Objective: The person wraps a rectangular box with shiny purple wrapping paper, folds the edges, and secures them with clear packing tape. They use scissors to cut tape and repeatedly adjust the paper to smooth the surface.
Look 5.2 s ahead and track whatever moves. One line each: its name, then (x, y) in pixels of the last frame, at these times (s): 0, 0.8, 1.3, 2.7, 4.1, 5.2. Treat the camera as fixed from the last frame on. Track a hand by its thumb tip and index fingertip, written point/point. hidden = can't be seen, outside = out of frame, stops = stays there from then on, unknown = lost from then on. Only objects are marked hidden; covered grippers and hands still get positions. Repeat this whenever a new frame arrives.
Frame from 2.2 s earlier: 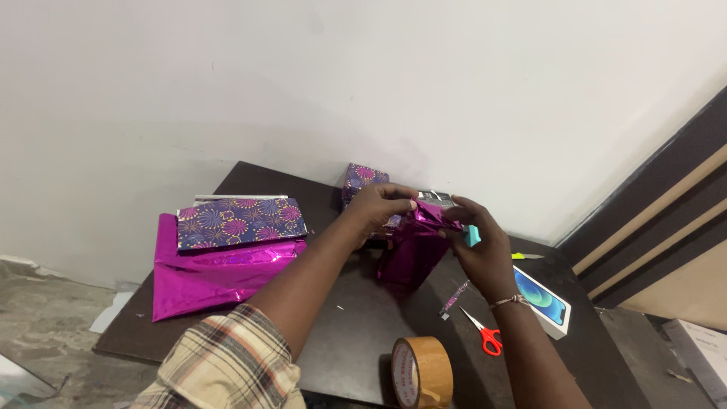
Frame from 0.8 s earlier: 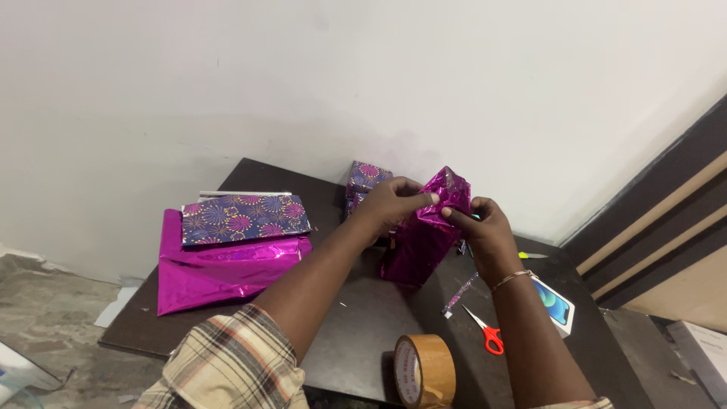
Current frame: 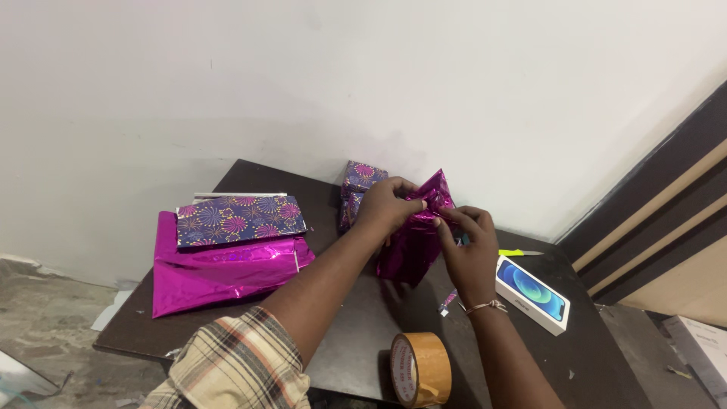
left hand: (422, 205)/(416, 195) (434, 201)/(432, 193) (430, 212)/(431, 208) (433, 232)/(425, 222) (430, 203)/(428, 196) (426, 204)/(427, 198)
right hand: (436, 221)/(442, 210) (439, 233)/(441, 214) (458, 227)/(472, 209) (451, 220)/(445, 205) (444, 212)/(445, 198) (444, 208)/(448, 204)

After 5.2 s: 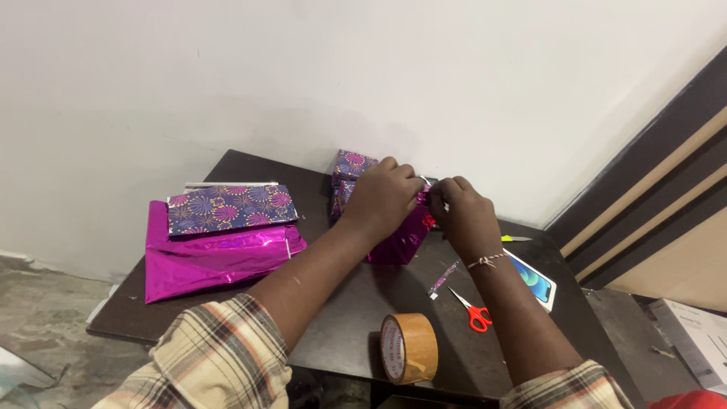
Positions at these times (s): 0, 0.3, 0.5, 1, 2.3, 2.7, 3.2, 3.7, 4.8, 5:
box wrapped in shiny purple paper: (404, 233) (405, 233) (404, 234) (404, 235) (404, 234) (406, 238) (412, 235) (419, 229) (417, 194) (418, 192)
roll of brown packing tape: (409, 348) (409, 348) (409, 348) (409, 348) (409, 348) (409, 348) (409, 348) (418, 327) (428, 268) (427, 267)
left hand: (415, 196)/(416, 190) (413, 202)/(415, 192) (413, 205)/(413, 195) (409, 205)/(418, 191) (403, 207)/(414, 200) (416, 211)/(423, 194) (426, 202)/(434, 174) (433, 206)/(435, 205) (432, 264)/(436, 238) (432, 268)/(435, 240)
right hand: (433, 200)/(436, 196) (427, 204)/(428, 189) (426, 201)/(428, 193) (430, 203)/(430, 195) (430, 219)/(424, 198) (434, 217)/(426, 202) (435, 210)/(445, 193) (441, 327)/(447, 297) (445, 247)/(451, 248) (444, 250)/(448, 247)

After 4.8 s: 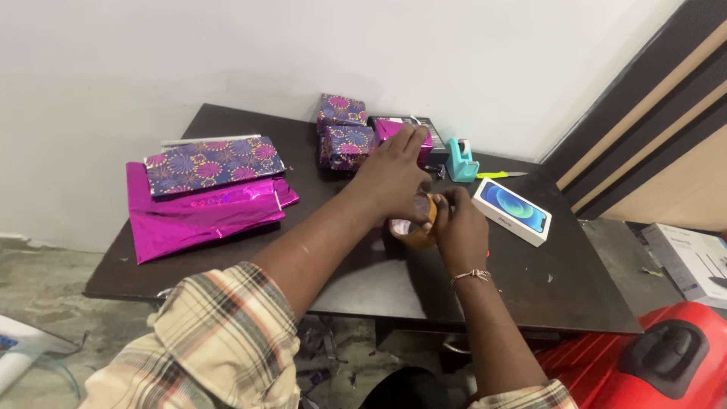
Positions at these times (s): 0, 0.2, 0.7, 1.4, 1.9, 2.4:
red-handled scissors: (487, 252) (487, 252) (487, 252) (474, 249) (465, 247) (476, 236)
left hand: (423, 217)/(427, 189) (423, 222)/(427, 192) (418, 222)/(427, 187) (421, 196)/(424, 188) (421, 200)/(416, 188) (419, 210)/(419, 185)
right hand: (438, 198)/(444, 199) (437, 202)/(441, 198) (434, 203)/(443, 193) (455, 199)/(457, 191) (468, 260)/(478, 250) (484, 246)/(490, 248)

